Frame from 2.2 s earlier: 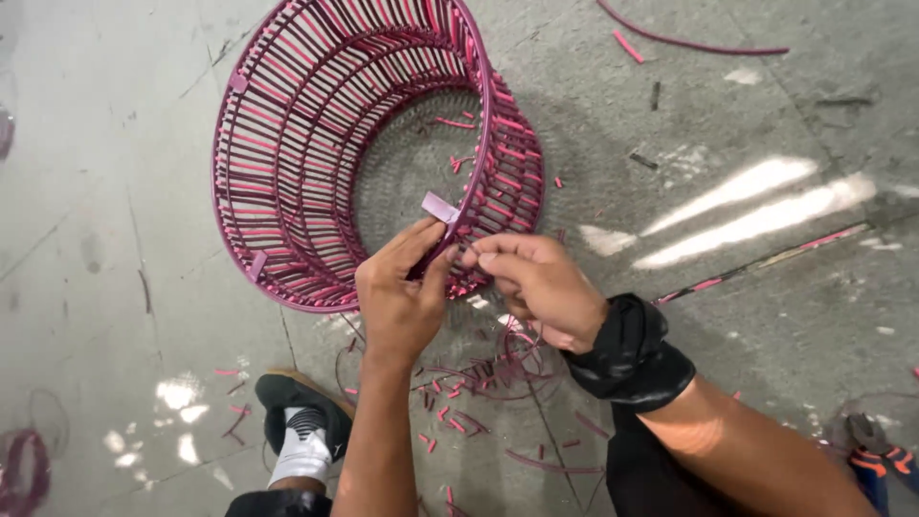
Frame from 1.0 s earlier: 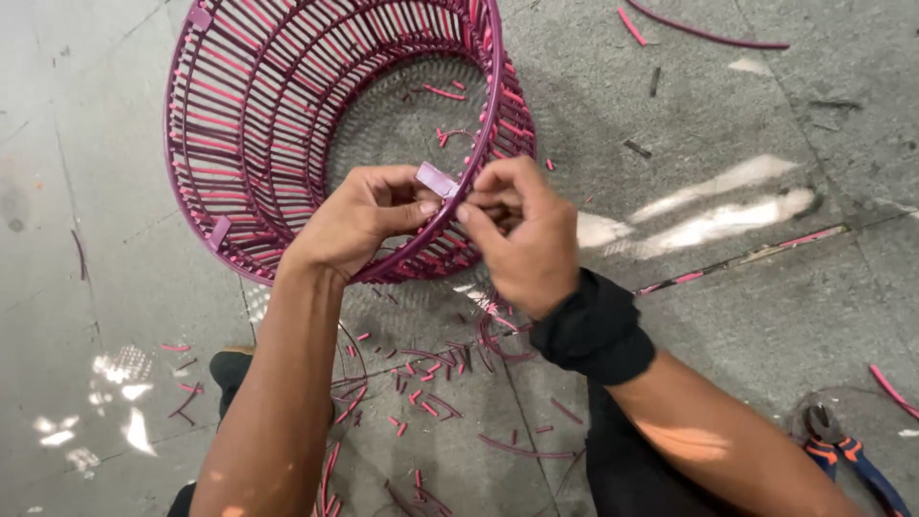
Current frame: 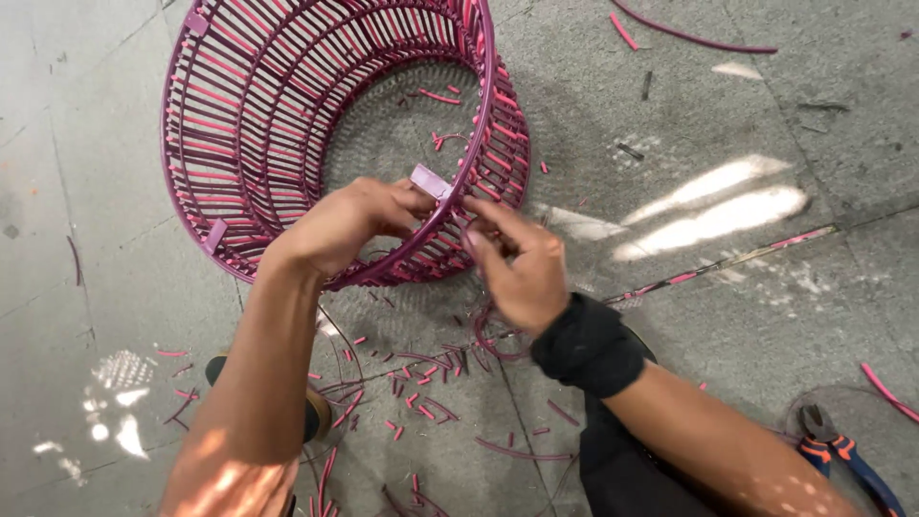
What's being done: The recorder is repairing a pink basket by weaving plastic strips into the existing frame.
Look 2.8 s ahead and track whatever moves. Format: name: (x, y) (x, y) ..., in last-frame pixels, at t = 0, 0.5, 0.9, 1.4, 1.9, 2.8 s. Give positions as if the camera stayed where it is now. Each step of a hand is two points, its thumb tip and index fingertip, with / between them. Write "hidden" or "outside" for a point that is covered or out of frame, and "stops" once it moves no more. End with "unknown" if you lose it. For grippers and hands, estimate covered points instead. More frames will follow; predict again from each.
long thin purple plastic weaving strip: (481, 280) (502, 256) (500, 263) (543, 248) (558, 264) (653, 285)
left hand: (415, 223)/(444, 213) (463, 229)/(442, 211) (464, 223)/(448, 204) (511, 317)/(502, 304) (566, 304)/(578, 282) (677, 433)/(695, 405)
right hand: (471, 235)/(466, 209) (504, 232)/(514, 242) (542, 185)/(535, 209) (563, 261)/(565, 255) (595, 298)/(614, 305) (730, 359)/(742, 346)

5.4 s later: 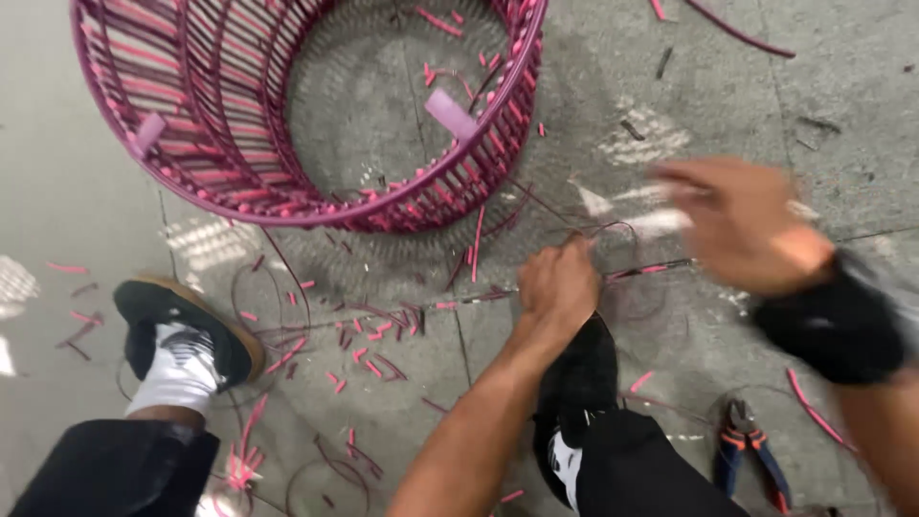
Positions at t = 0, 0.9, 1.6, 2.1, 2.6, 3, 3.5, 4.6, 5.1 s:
long thin purple plastic weaving strip: (596, 230) (528, 180) (653, 203) (539, 193) (515, 208) (516, 227) (502, 237) (626, 231) (584, 205)
left hand: (584, 258)/(580, 258) (468, 140)/(476, 135) (482, 160)/(503, 135) (445, 141)/(447, 135) (446, 153)/(464, 141) (455, 159)/(468, 156) (437, 149)/(432, 138) (506, 195)/(516, 169) (633, 345)/(627, 321)
right hand: (683, 192)/(673, 177) (526, 186)/(527, 161) (518, 169)/(550, 121) (548, 200)/(549, 184) (525, 213)/(521, 203) (519, 209)/(517, 201) (499, 187)/(498, 199) (834, 314)/(821, 320) (648, 258)/(652, 259)

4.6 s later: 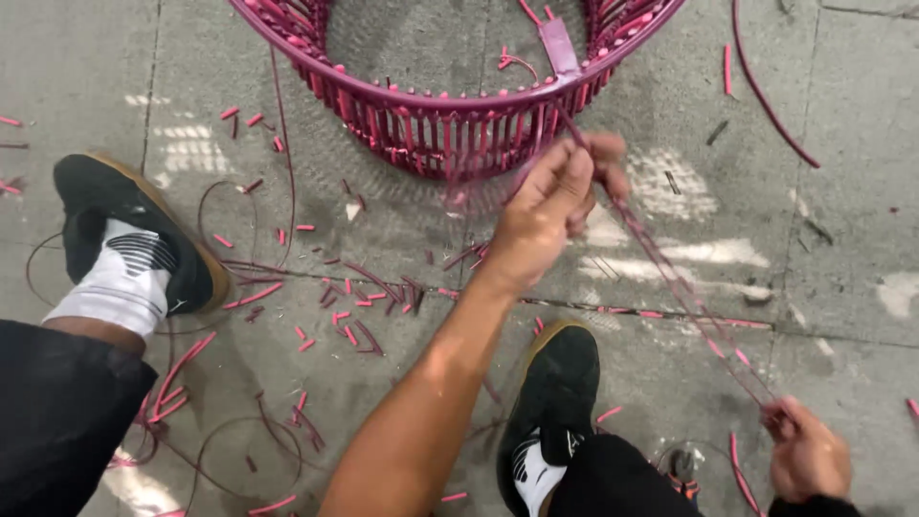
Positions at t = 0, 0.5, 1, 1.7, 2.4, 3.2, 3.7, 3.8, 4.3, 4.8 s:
long thin purple plastic weaving strip: (661, 266) (638, 227) (611, 195) (607, 226) (673, 237) (616, 252) (597, 225) (603, 217) (594, 218) (604, 204)
left hand: (600, 187)/(616, 165) (638, 372)/(634, 349) (624, 212)/(631, 224) (610, 270)/(606, 259) (643, 101)/(665, 82) (637, 116)/(669, 92) (567, 101)/(583, 102) (569, 107)/(594, 108) (575, 103)/(600, 101) (586, 121)/(612, 123)
right hand: (794, 396)/(781, 399) (684, 295)/(684, 298) unknown

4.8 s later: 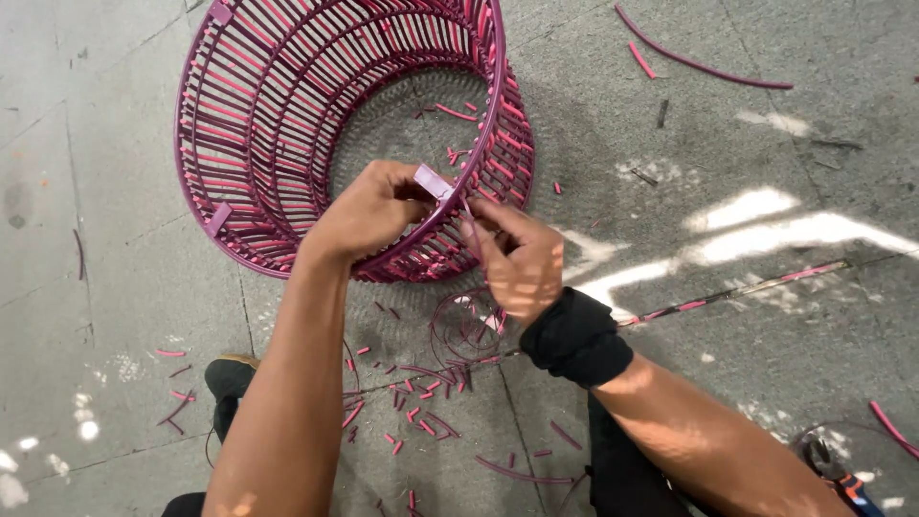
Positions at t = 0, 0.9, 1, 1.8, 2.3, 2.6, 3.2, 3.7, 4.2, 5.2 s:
long thin purple plastic weaving strip: (477, 266) (497, 252) (487, 263) (599, 271) (553, 277) (523, 283) (535, 273) (531, 294) (556, 240) (525, 415)
left hand: (432, 213)/(452, 203) (450, 206)/(418, 210) (448, 205)/(419, 215) (526, 241)/(550, 232) (557, 281)/(576, 275) (533, 299)/(553, 308) (564, 315)/(568, 333) (548, 321)/(547, 305) (520, 266)/(527, 259) (420, 207)/(438, 192)
right hand: (473, 224)/(472, 201) (497, 221)/(502, 257) (486, 241)/(505, 267) unknown

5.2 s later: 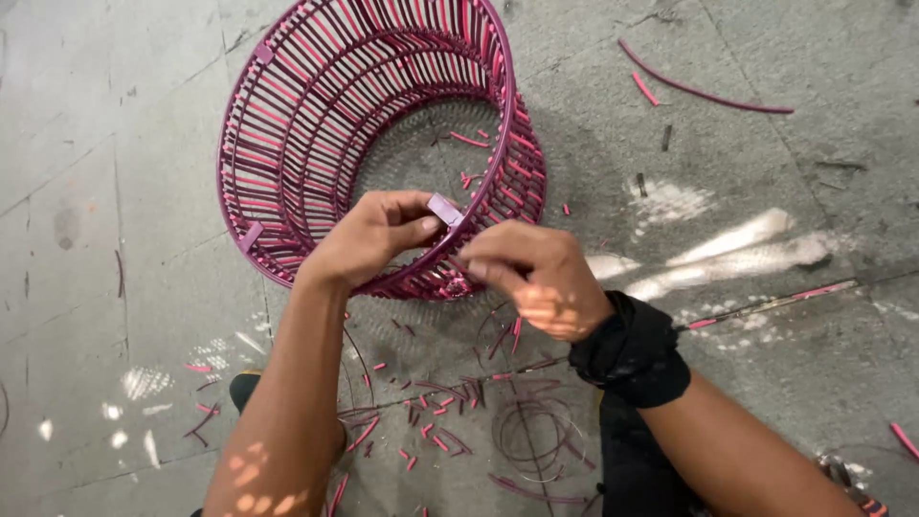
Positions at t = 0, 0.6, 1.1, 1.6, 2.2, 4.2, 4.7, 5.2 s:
long thin purple plastic weaving strip: (531, 424) (531, 414) (531, 408) (532, 401) (530, 401) (535, 377) (559, 506) (524, 429)
left hand: (436, 226)/(452, 213) (455, 229)/(468, 216) (457, 206)/(462, 195) (464, 203)/(476, 197) (450, 226)/(476, 207) (486, 337)/(503, 352) outside unknown
right hand: (472, 278)/(467, 263) (477, 229)/(500, 215) (500, 251)/(525, 205) (499, 260)/(506, 236) (496, 235)/(493, 211) unknown

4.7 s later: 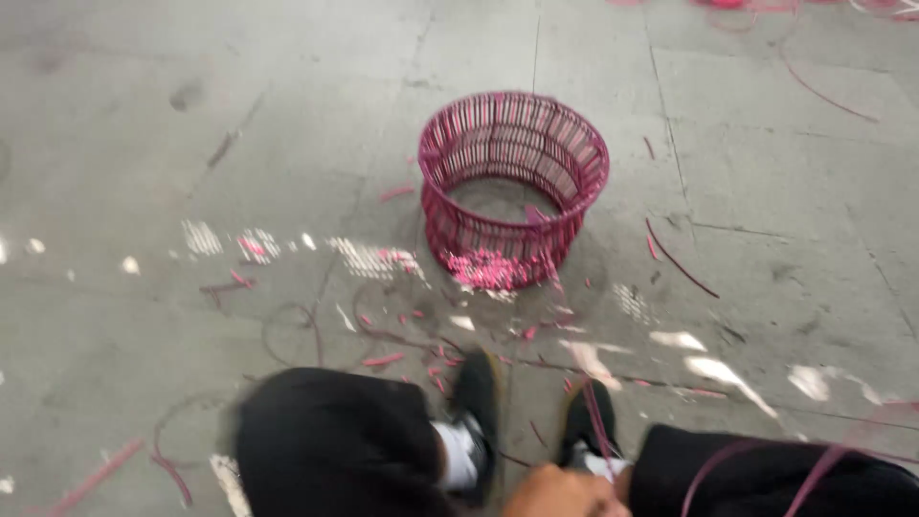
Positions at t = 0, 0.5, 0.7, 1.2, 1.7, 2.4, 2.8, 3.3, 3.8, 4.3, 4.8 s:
long thin purple plastic weaving strip: (600, 424) (586, 368) (573, 357) (567, 390) (561, 295) (554, 301) (585, 279) (604, 297) (592, 277) (589, 274) (567, 303)

